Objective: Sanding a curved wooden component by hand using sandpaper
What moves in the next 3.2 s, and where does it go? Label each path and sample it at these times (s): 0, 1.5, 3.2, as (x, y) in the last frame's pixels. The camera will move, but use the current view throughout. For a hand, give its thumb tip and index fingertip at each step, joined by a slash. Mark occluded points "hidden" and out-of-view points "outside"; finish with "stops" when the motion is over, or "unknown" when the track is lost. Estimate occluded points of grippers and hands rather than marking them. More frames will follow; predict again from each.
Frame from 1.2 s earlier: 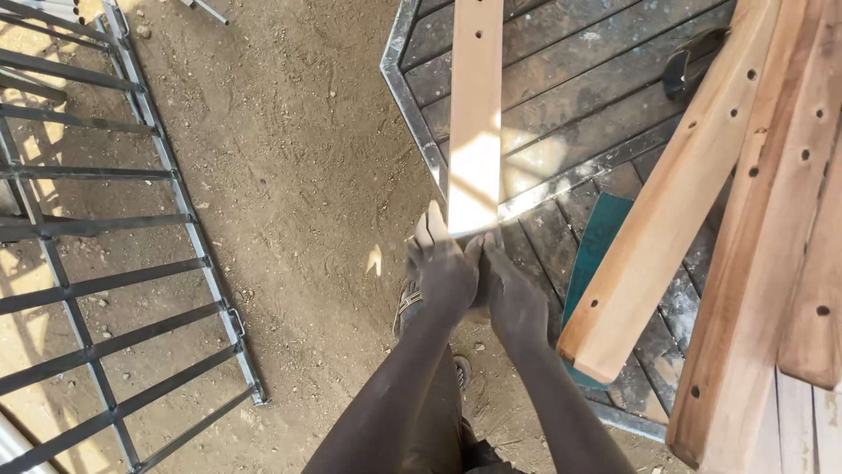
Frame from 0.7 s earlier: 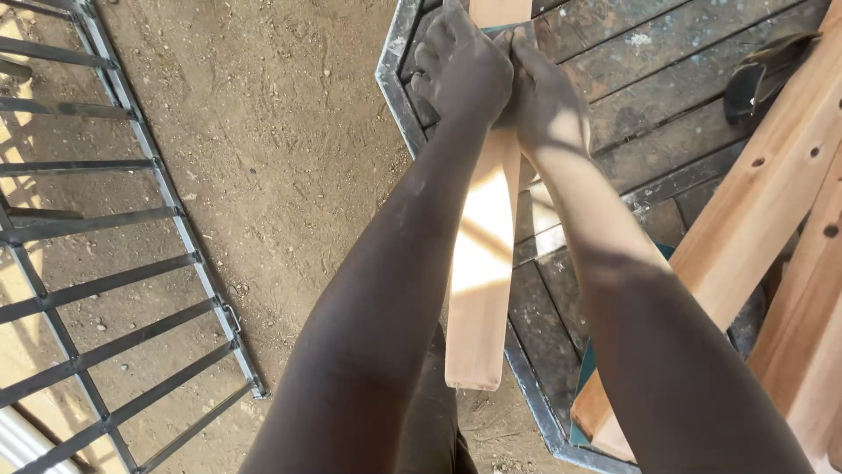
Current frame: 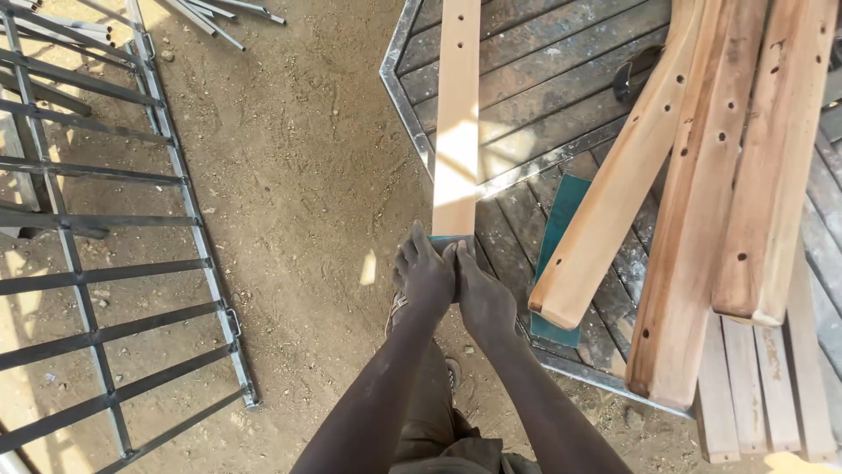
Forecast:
small teal sandpaper piece: (451, 245) (450, 12) hidden
left hand: (456, 246)/(415, 227) (459, 14)/(421, 21) (460, 14)/(453, 13)
right hand: (467, 282)/(461, 244) (460, 31)/(460, 29) (486, 15)/(484, 23)

